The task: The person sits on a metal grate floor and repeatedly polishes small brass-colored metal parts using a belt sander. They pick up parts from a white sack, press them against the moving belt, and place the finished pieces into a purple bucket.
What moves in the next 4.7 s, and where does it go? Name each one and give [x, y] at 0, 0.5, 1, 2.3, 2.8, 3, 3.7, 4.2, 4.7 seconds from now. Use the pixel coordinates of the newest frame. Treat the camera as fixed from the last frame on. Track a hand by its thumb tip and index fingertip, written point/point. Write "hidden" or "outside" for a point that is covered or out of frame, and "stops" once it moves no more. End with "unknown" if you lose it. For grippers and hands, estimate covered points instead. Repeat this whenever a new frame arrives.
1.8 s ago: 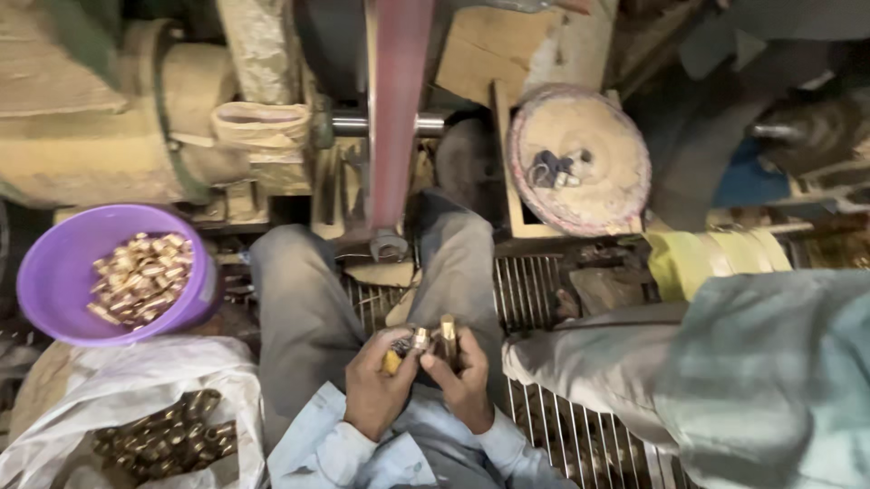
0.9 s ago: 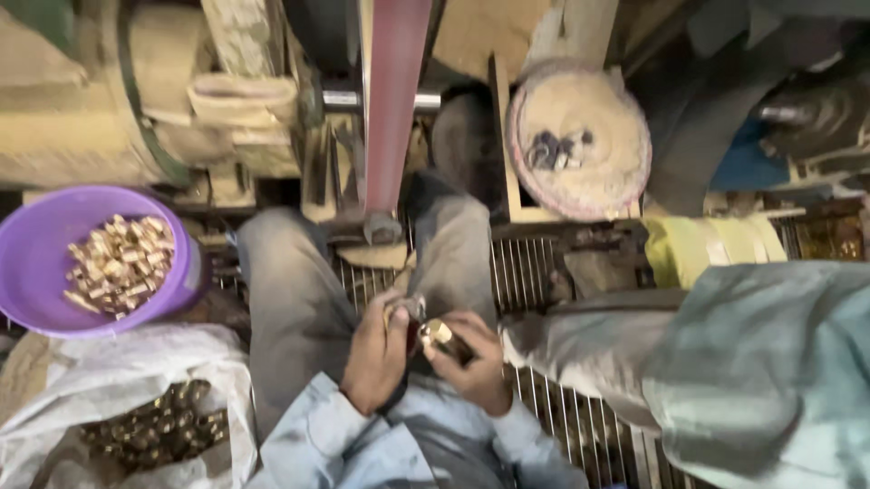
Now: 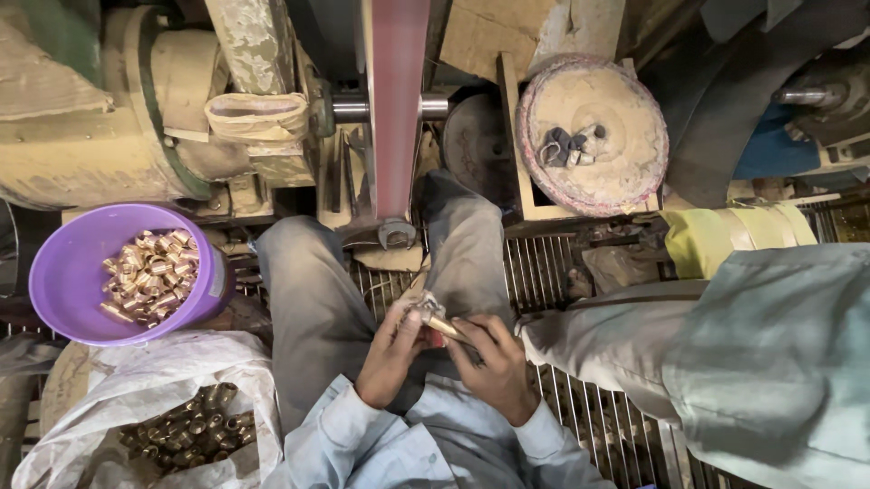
brass holding rod: [453, 333] [451, 334] [438, 339] [456, 336] [427, 349] [434, 364] [458, 338] [460, 329] [445, 315]
small brass fitting: [428, 318] [429, 323] [424, 333] [434, 315] [417, 343] [421, 356] [425, 319] [428, 315] [408, 310]
worn yellow and red pad: [426, 319] [430, 325] [418, 350] [387, 310] [418, 332] [426, 344] [327, 301] [310, 332] [397, 313]
left hand: [415, 314]/[432, 303] [421, 320]/[438, 313] [422, 313]/[422, 320] [370, 291]/[378, 284] [410, 317]/[409, 326] [414, 332]/[414, 343] [327, 308]/[319, 289] [317, 341]/[303, 330] [405, 324]/[412, 302]
right hand: [450, 340]/[458, 322] [443, 343]/[449, 323] [436, 349]/[440, 331] [455, 338]/[439, 348] [422, 368]/[416, 353] [425, 374]/[429, 367] [445, 351]/[447, 344] [451, 344]/[447, 337] [438, 331]/[430, 316]

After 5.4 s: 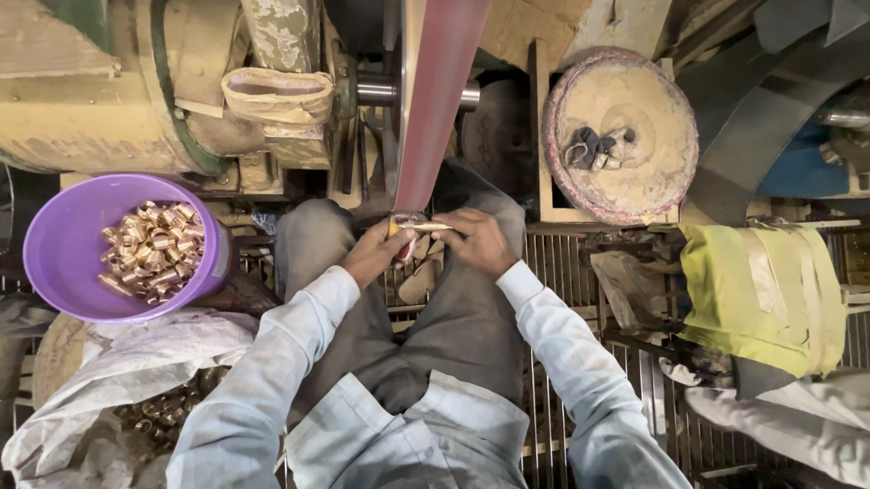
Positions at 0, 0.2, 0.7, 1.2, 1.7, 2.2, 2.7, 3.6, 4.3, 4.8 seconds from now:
small brass fitting: [409, 224] [409, 220] [407, 218] [406, 218] [404, 235] [407, 238] [406, 219] [402, 217] [404, 241] [401, 219]
worn yellow and red pad: [402, 235] [402, 234] [401, 232] [401, 234] [397, 246] [399, 248] [399, 232] [398, 231] [398, 253] [399, 233]
left hand: [412, 230]/[419, 234] [411, 225]/[417, 234] [408, 223]/[416, 228] [408, 223]/[415, 229] [409, 244]/[412, 231] [410, 245]/[414, 242] [412, 224]/[414, 236] [407, 220]/[413, 228] [410, 254]/[414, 236] [411, 225]/[414, 234]
right hand: [436, 234]/[436, 218] [435, 229]/[436, 214] [430, 227]/[430, 211] [430, 227]/[428, 215] [438, 234]/[437, 244] [439, 249]/[434, 233] [434, 222]/[431, 211] [430, 213]/[429, 215] [441, 250]/[434, 233] [436, 223]/[431, 208]

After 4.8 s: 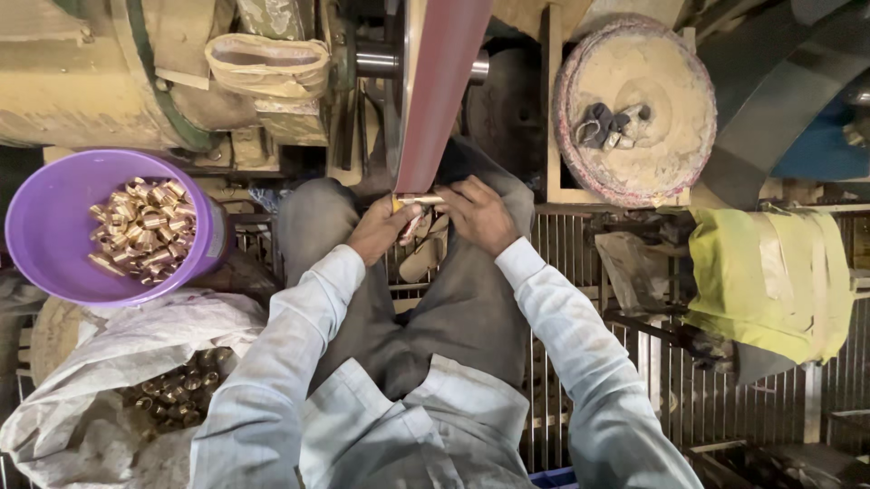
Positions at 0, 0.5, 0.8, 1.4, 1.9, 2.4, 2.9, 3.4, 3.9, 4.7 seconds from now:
brass holding rod: [432, 200] [434, 198] [436, 197] [434, 200] [450, 251] [435, 206] [433, 198] [428, 196] [443, 199] [408, 340]
small brass fitting: [408, 200] [408, 198] [407, 197] [410, 200] [412, 248] [410, 203] [406, 197] [404, 195] [407, 199] [368, 331]
worn yellow and red pad: [405, 215] [407, 214] [406, 213] [407, 214] [407, 255] [407, 216] [405, 213] [404, 210] [406, 214] [357, 333]
left hand: [418, 206]/[421, 215] [419, 205]/[423, 206] [419, 203]/[422, 213] [419, 205]/[426, 210] [415, 260]/[415, 228] [421, 211]/[427, 218] [420, 204]/[425, 211] [417, 201]/[422, 205] [421, 204]/[427, 214] [336, 326]/[374, 298]
right hand: [445, 205]/[440, 189] [443, 202]/[439, 188] [439, 198]/[437, 192] [441, 194]/[453, 213] [449, 265]/[446, 241] [443, 212]/[443, 195] [444, 203]/[438, 187] [437, 193]/[442, 199] [435, 187]/[445, 204] [406, 360]/[407, 340]

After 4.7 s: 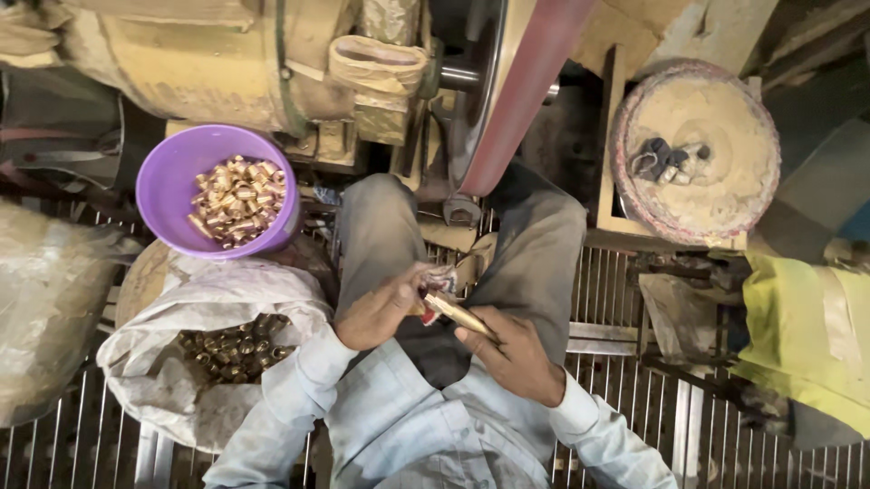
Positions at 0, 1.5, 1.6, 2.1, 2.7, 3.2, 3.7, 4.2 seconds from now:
brass holding rod: [468, 319] [442, 330] [444, 333] [438, 339] [432, 346] [440, 340] [463, 334] [467, 330]
small brass fitting: hidden hidden hidden hidden hidden [357, 335] [436, 330] [439, 322]
worn yellow and red pad: [428, 296] hidden hidden hidden hidden [335, 357] [420, 339] [413, 329]
left hand: [414, 283]/[446, 272] [287, 308]/[281, 308] [285, 338]/[277, 338] [273, 321]/[270, 314] [278, 318]/[264, 320] [358, 353]/[347, 329] [436, 342]/[442, 318] [436, 335]/[443, 304]
right hand: [463, 335]/[466, 319] [439, 343]/[437, 339] [439, 347]/[437, 341] [434, 353]/[437, 337] [430, 359]/[431, 340] [444, 353]/[444, 328] [477, 349]/[477, 326] [466, 344]/[466, 322]

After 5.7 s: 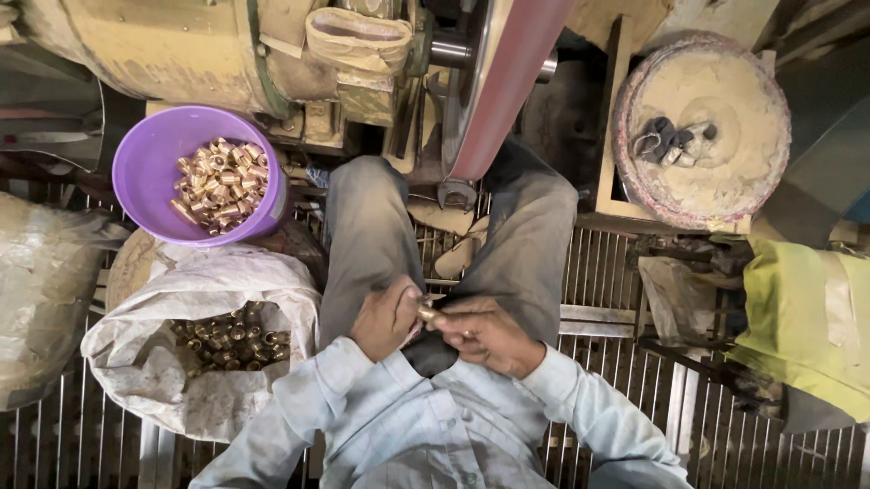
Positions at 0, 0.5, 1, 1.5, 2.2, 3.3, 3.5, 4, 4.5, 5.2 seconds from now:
brass holding rod: [439, 319] [476, 310] [494, 315] [495, 255] [488, 215] [493, 186] [493, 184] [489, 185] [484, 228] [486, 189]
small brass fitting: [424, 312] [447, 294] [458, 302] [463, 249] [464, 209] [467, 180] [466, 178] [464, 180] [462, 222] [464, 184]
worn yellow and red pad: [415, 326] [367, 270] [408, 289] [454, 256] [455, 220] [461, 196] [460, 194] [459, 193] [453, 228] [458, 199]
left hand: [413, 289]/[416, 296] [372, 274]/[363, 256] [414, 305]/[412, 273] [460, 260]/[466, 238] [466, 223]/[465, 205] [473, 188]/[478, 199] [474, 186]/[476, 196] [471, 184]/[473, 193] [464, 237]/[461, 215] [472, 194]/[478, 198]
right hand: [442, 322]/[435, 329] [474, 324]/[460, 324] [488, 330]/[472, 322] [490, 264]/[495, 244] [491, 225]/[491, 206] [489, 192]/[491, 179] [490, 190]/[488, 179] [488, 189]/[486, 181] [497, 224]/[491, 243] [495, 193]/[496, 182]

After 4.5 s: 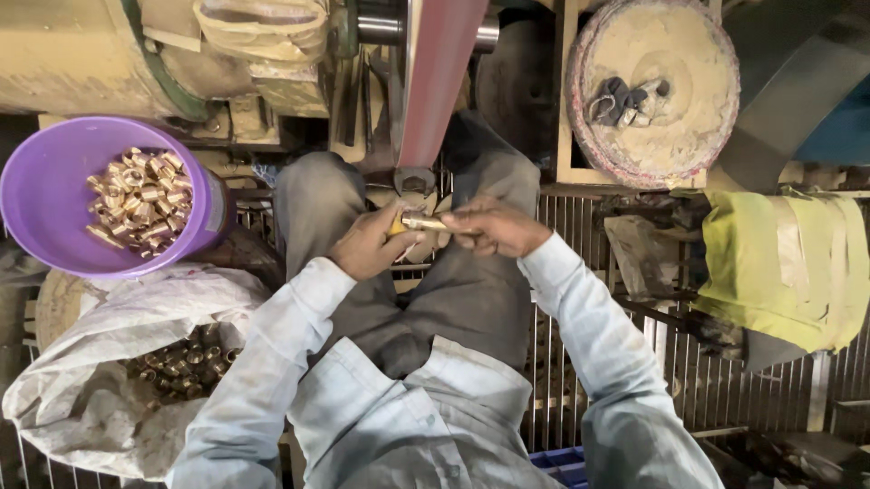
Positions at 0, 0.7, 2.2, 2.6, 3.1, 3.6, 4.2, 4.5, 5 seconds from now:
brass holding rod: [438, 225] [435, 180] [443, 223] [432, 177] [434, 175] [431, 175] [436, 187] [437, 186] [432, 174]
small brass fitting: [413, 221] [411, 177] [416, 220] [410, 176] [411, 174] [411, 174] [410, 185] [412, 184] [409, 174]
worn yellow and red pad: [405, 228] [407, 194] [405, 232] [408, 193] [409, 191] [407, 190] [405, 201] [407, 200] [406, 189]
left hand: [418, 237]/[412, 212] [422, 187]/[429, 189] [419, 235]/[423, 205] [420, 187]/[428, 187] [420, 183]/[428, 182] [421, 183]/[427, 180] [422, 198]/[426, 194] [420, 196]/[426, 187] [420, 183]/[426, 178]
right hand: [450, 221]/[447, 240] [445, 184]/[446, 171] [453, 231]/[453, 209] [446, 187]/[444, 168] [443, 178]/[443, 166] [440, 171]/[449, 182] [442, 183]/[445, 195] [445, 194]/[444, 176] [443, 183]/[440, 165]

